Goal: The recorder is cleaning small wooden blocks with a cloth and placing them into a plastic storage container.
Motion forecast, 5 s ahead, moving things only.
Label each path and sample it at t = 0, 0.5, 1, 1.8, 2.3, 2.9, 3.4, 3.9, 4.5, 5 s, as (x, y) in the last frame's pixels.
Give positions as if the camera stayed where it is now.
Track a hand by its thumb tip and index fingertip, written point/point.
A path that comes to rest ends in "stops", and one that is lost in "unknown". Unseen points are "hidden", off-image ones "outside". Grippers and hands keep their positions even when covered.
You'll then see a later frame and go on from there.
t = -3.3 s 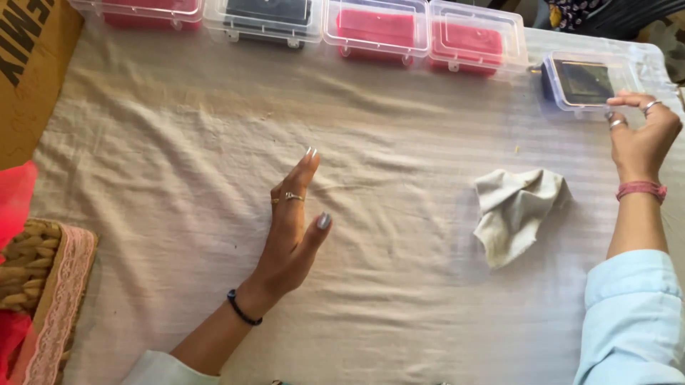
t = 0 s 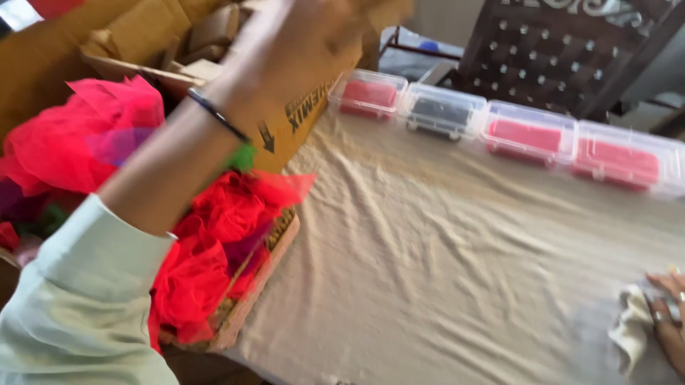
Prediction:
white cleaning cloth: (632, 326) (624, 336) (622, 325) (660, 305) (542, 258) (524, 219) (533, 242) (474, 254) (481, 242) (501, 232)
plain brown wooden block: hidden hidden hidden (499, 258) (497, 251) (485, 258) (491, 262) (495, 238) (500, 252) (480, 266)
slotted brown wooden block: (383, 15) (349, 140) (354, 156) (339, 155) stops
left hand: (372, 21)/(373, 3) (351, 166)/(350, 144) (357, 165)/(355, 146) (511, 306)/(497, 244) (479, 238)/(513, 243) (463, 231)/(490, 238) (471, 239)/(497, 229) (460, 237)/(489, 239) (446, 229)/(473, 233) (453, 230)/(482, 232)
right hand: (655, 301)/(653, 281) (650, 309)/(648, 294) (647, 304)/(646, 292) (598, 313)/(660, 291) (541, 288)/(558, 263) (506, 278)/(497, 251) (536, 279)/(528, 257) (477, 293)/(479, 279) (477, 290)/(473, 266) (513, 283)/(500, 245)

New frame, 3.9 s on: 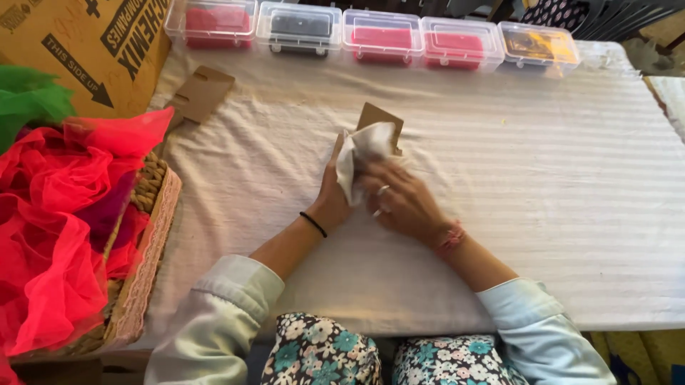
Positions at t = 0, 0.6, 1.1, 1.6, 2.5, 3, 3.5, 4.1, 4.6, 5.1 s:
white cleaning cloth: (362, 155) (365, 143) (378, 128) (394, 118) (371, 144) (393, 121) (362, 148) (390, 125) (389, 133) (368, 139)
plain brown wooden block: (377, 137) (385, 151) (370, 165) (377, 167) (378, 173) (391, 177) (369, 169) (395, 182) (387, 180) (371, 178)
left hand: (347, 146)/(372, 141) (334, 145)/(359, 142) (336, 138)/(363, 134) (347, 148)/(362, 137) (363, 159)/(380, 151) (377, 167)/(394, 155) (354, 153)/(375, 145) (380, 166)/(397, 161) (373, 161)/(388, 157) (353, 163)/(374, 155)
right hand: (372, 187)/(369, 172) (372, 186)/(361, 163) (399, 168)/(378, 137) (393, 162)/(394, 118) (381, 162)/(381, 125) (399, 148)/(405, 109) (377, 174)/(365, 139) (397, 154)/(395, 122) (397, 167)/(382, 138) (376, 177)/(364, 142)

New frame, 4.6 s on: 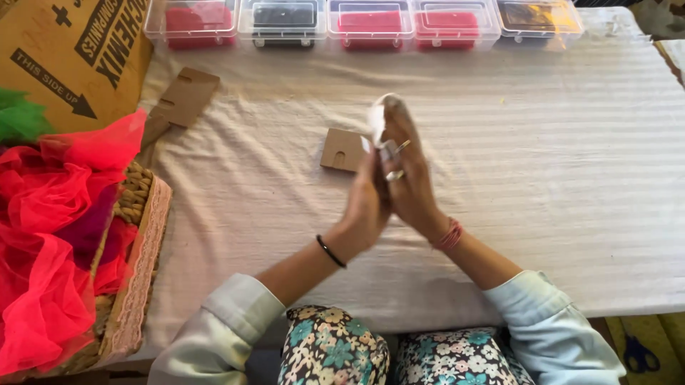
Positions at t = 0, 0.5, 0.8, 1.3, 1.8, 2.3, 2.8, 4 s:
white cleaning cloth: (381, 120) (358, 127) (384, 125) (397, 109) (404, 153) (388, 152) (371, 147) (365, 124)
plain brown wooden block: (382, 169) (365, 168) (370, 150) (385, 153) (379, 146) (369, 146) (360, 147) (364, 165)
left hand: (366, 150)/(382, 145) (345, 153)/(367, 144) (366, 142)/(381, 128) (385, 160)/(401, 156) (362, 144)/(347, 113) (354, 146)/(349, 116) (352, 146)/(376, 139) (354, 155)/(376, 145)
right hand: (391, 155)/(374, 125) (368, 167)/(354, 131) (392, 162)/(396, 129) (405, 142)/(405, 107) (402, 141)/(409, 107) (390, 159)/(379, 155) (383, 177)/(380, 146) (370, 191)/(358, 129)

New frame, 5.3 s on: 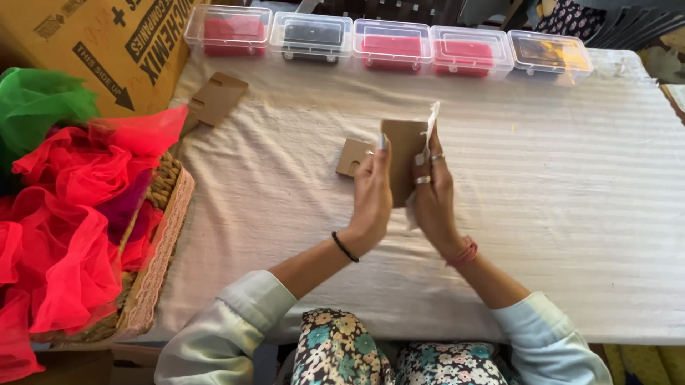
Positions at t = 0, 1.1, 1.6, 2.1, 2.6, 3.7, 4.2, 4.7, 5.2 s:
white cleaning cloth: (429, 139) (436, 120) (436, 115) (429, 123) (399, 168) (387, 142) (418, 141) (388, 161) (403, 171)
plain brown wooden block: (404, 160) (413, 169) (409, 163) (412, 166) (376, 142) (376, 138) (394, 162) (373, 142) (387, 156)
left hand: (384, 153)/(393, 173) (403, 159)/(420, 150) (395, 153)/(412, 139) (399, 159)/(419, 148) (351, 126)/(360, 118) (364, 135)/(402, 143) (384, 147)/(398, 168) (366, 149)/(371, 137) (390, 159)/(403, 162)
right hand: (425, 157)/(432, 127) (426, 164)/(432, 132) (424, 162)/(425, 131) (439, 142)/(436, 113) (399, 179)/(408, 146) (387, 193)/(389, 150) (418, 151)/(423, 112) (392, 179)/(397, 144) (400, 171)/(405, 134)

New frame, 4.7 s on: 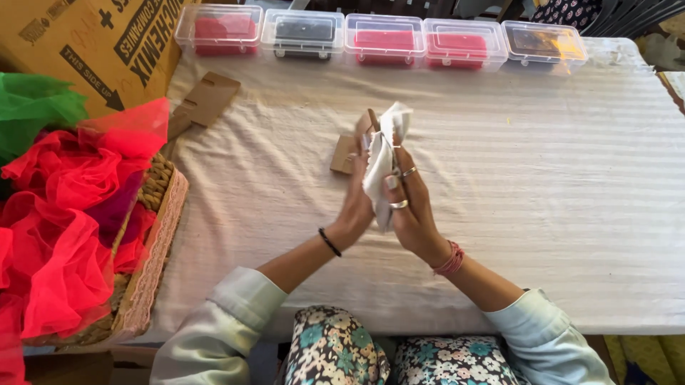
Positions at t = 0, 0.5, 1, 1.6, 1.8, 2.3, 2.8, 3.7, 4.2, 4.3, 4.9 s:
white cleaning cloth: (384, 160) (399, 171) (411, 155) (410, 154) (415, 160) (396, 161) (369, 160) (423, 146) (419, 144) (439, 141) (417, 149)
plain brown wooden block: (369, 141) (383, 155) (396, 152) (398, 173) (392, 163) (366, 141) (361, 138) (408, 184) (405, 175) (400, 163) (392, 166)
left hand: (362, 149)/(367, 136) (386, 158)/(400, 161) (388, 151)/(403, 143) (390, 160)/(401, 152) (376, 153)/(396, 153) (356, 146)/(367, 140) (348, 141)/(377, 140) (388, 157)/(398, 151) (386, 159)/(395, 147) (377, 155)/(383, 142) (376, 155)/(398, 153)
right hand: (388, 178)/(392, 143) (396, 170)/(401, 133) (410, 155)/(417, 117) (423, 146)/(428, 113) (424, 139)/(436, 136) (397, 180)/(390, 161) (373, 200)/(364, 166) (430, 153)/(423, 132) (439, 154)/(428, 138) (450, 144)/(457, 120) (415, 156)/(415, 139)

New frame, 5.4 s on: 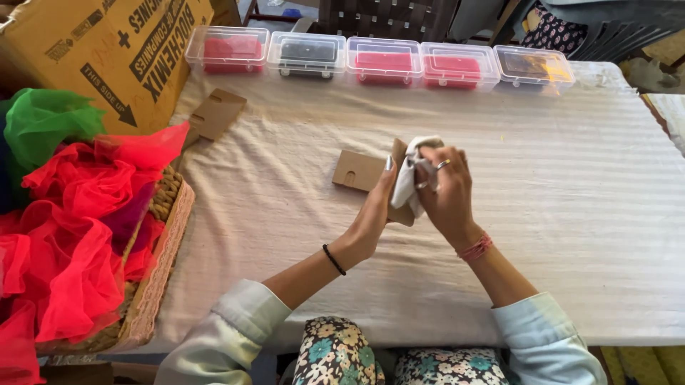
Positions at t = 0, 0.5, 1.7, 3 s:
white cleaning cloth: (412, 171) (525, 115) (406, 131) (393, 151)
plain brown wooden block: (399, 184) (385, 175) (393, 182) (380, 149)
left hand: (387, 168)/(406, 168) (369, 161)/(396, 163) (371, 167)/(402, 168) (360, 154)/(391, 160)
right hand: (414, 166)/(421, 155) (548, 117)/(598, 99) (393, 178)/(386, 146) (389, 192)/(378, 166)

